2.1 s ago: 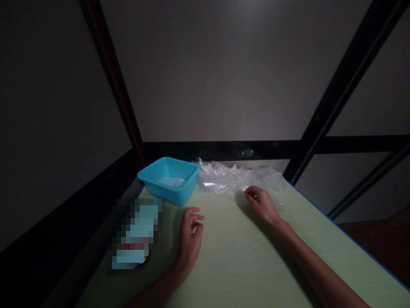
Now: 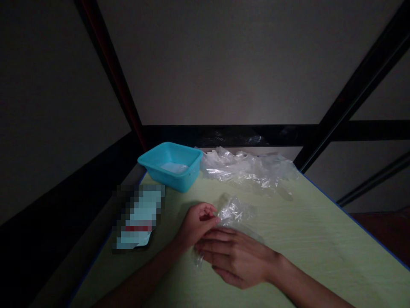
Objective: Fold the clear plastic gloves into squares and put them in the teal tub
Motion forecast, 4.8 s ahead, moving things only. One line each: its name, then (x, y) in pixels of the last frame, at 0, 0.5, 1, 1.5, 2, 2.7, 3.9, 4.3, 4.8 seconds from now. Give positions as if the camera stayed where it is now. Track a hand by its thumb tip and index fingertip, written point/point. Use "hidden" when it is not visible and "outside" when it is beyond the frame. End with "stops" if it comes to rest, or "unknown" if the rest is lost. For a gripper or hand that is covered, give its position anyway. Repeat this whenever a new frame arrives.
clear plastic glove: (229, 222) (227, 237) (223, 224) (219, 229) (220, 227) (218, 228) (225, 232) (227, 230) (224, 234)
left hand: (219, 220)/(217, 213) (217, 216)/(212, 216) (205, 200)/(197, 204) (191, 198)/(187, 197) (230, 258)/(240, 261) (239, 281)/(249, 252) (243, 307)/(253, 259) outside/(255, 260) (248, 307)/(257, 272)
right hand: (214, 272)/(195, 257) (241, 222)/(232, 221) (244, 212)/(237, 212) (243, 218)/(240, 221) (242, 222)/(248, 231) (236, 222)/(218, 207) (233, 225)/(217, 213) (256, 209)/(235, 193) (237, 223)/(217, 216)

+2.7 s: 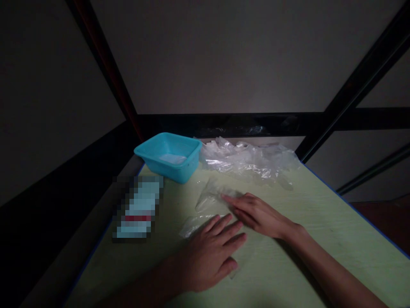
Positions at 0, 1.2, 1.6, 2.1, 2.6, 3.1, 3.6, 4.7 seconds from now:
clear plastic glove: (218, 217) (224, 222) (226, 220) (223, 223) (223, 229) (223, 226) (223, 223) (221, 213)
left hand: (238, 268)/(249, 240) (241, 292)/(252, 247) (244, 293)/(254, 248) (247, 291)/(256, 259) (249, 285)/(261, 267) (248, 285)/(261, 267) (246, 283)/(260, 267) (254, 254)/(268, 238)
right hand: (235, 212)/(218, 197) (233, 214)/(216, 203) (256, 199)/(235, 183) (237, 212)/(217, 206) (223, 236)/(211, 210) (235, 208)/(225, 186) (275, 173)/(253, 166) (267, 210)/(255, 190)

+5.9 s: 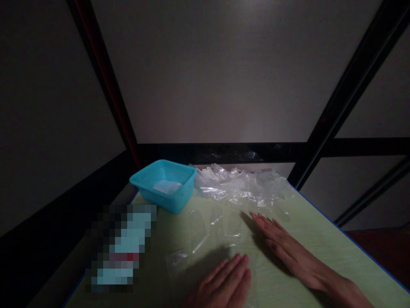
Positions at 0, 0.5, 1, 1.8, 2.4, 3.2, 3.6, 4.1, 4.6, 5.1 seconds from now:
clear plastic glove: (213, 251) (216, 255) (214, 263) (215, 274) (215, 280) (216, 279) (218, 280) (220, 280) (224, 277) (229, 273)
left hand: (239, 301)/(260, 279) (231, 264)/(220, 232) (182, 254)/(183, 244) (178, 271)/(183, 261) (180, 261)/(186, 232) (166, 229)/(172, 219) (189, 239)/(196, 228) (212, 267)/(208, 233) (212, 264)/(208, 230) (225, 269)/(232, 260)
right hand: (263, 243)/(250, 216) (218, 241)/(207, 221) (213, 247)/(205, 221) stops

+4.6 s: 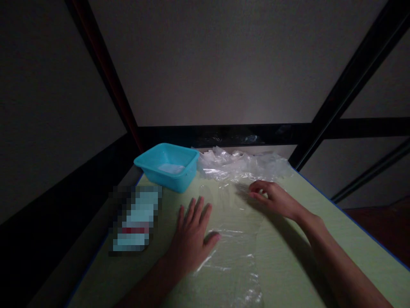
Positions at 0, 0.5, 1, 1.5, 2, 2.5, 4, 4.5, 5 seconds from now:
clear plastic glove: (226, 242) (231, 239) (226, 237) (225, 239) (225, 239) (225, 239) (227, 248) stops
left hand: (215, 233)/(211, 206) (228, 235)/(234, 228) (251, 282)/(258, 282) (247, 288)/(267, 274) (249, 289)/(263, 281) (250, 289)/(263, 280) (234, 235)/(230, 213) (235, 236)/(228, 211) (233, 236)/(226, 211)
right hand: (250, 193)/(249, 196) (258, 207)/(258, 202) (260, 203)/(255, 201) (253, 196)/(252, 196) (243, 201)/(241, 200) (229, 210)/(228, 206) (255, 255)/(241, 223) (264, 269)/(247, 232) (269, 270)/(254, 229)

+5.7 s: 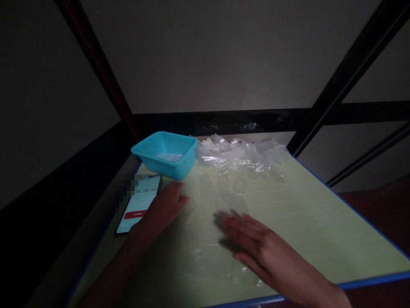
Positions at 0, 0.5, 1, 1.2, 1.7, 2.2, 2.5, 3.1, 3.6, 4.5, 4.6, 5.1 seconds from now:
left hand: (186, 197)/(186, 186) (184, 201)/(187, 189) (185, 197)/(182, 199) (188, 195)/(185, 197) (204, 196)/(199, 202) (204, 197)/(201, 202) (206, 197)/(203, 202) (208, 193)/(205, 201) (206, 252)/(210, 214) (208, 261)/(219, 217) (211, 263)/(218, 217) (203, 307)/(210, 238)
right hand: (232, 257)/(215, 228) (196, 292)/(183, 267) (195, 295)/(184, 270) (196, 295)/(185, 271) (201, 286)/(189, 275) (206, 276)/(198, 267) (200, 283)/(191, 263) (213, 276)/(208, 287) (213, 271)/(213, 287) (215, 293)/(211, 296) outside/(215, 286) outside/(234, 257)

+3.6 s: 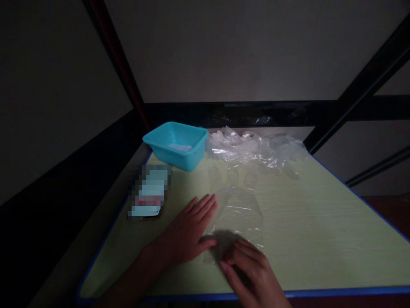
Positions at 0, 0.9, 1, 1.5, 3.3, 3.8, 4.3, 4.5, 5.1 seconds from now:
clear plastic glove: (234, 217) (236, 219) (235, 220) (232, 225) (236, 222) (235, 208) stops
left hand: (215, 241)/(220, 205) (217, 250)/(229, 209) (220, 252)/(229, 209) (211, 292)/(221, 229) (211, 238)/(221, 246) (212, 220)/(210, 227) (216, 213)/(210, 209) (214, 210)/(209, 205) (211, 221)/(204, 196)
right hand: (224, 260)/(223, 275) (226, 281)/(221, 283) (232, 303)/(226, 274) outside/(244, 249) (279, 289)/(257, 270) (248, 192)/(251, 206) (259, 189)/(256, 181) (274, 211)/(269, 202) (263, 261)/(250, 229)

